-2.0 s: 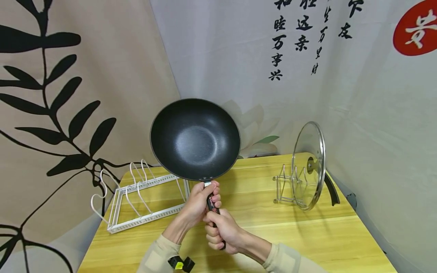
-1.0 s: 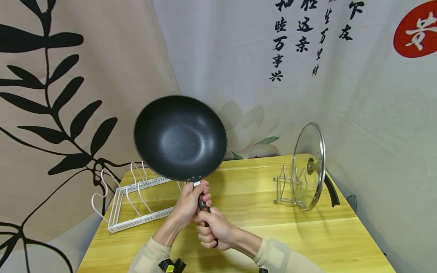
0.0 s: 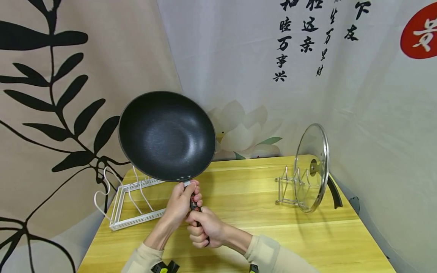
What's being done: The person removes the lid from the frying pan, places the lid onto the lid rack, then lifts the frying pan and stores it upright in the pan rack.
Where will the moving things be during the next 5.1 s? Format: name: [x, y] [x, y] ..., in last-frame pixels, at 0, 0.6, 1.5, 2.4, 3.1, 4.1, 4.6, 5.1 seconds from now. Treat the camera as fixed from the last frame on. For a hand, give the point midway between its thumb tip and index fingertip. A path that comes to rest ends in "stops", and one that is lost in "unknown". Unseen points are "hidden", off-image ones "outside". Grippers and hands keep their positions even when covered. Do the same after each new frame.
black frying pan: [167, 138] [155, 138] [137, 138] [125, 138] [127, 143] [139, 149] [142, 153] [145, 155]
left hand: [193, 185] [185, 188] [172, 191] [164, 192] [162, 197] [165, 201] [166, 203] [167, 205]
right hand: [190, 223] [181, 224] [171, 228] [165, 231] [163, 233] [165, 235] stops

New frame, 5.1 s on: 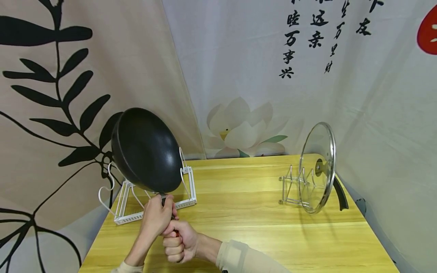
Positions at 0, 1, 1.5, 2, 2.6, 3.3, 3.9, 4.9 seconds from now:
black frying pan: [147, 152] [152, 154] [155, 157] [158, 159] [161, 161] [163, 164] [163, 165] [164, 168]
left hand: [169, 202] [173, 203] [174, 205] [176, 207] [178, 209] [180, 209] [181, 211] [183, 215]
right hand: [168, 235] [172, 235] [174, 236] [176, 237] [178, 238] [180, 239] [181, 241] [184, 246]

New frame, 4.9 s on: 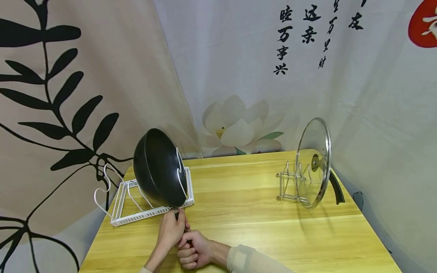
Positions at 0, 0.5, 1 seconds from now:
right hand: [182, 246] [177, 246] [173, 246]

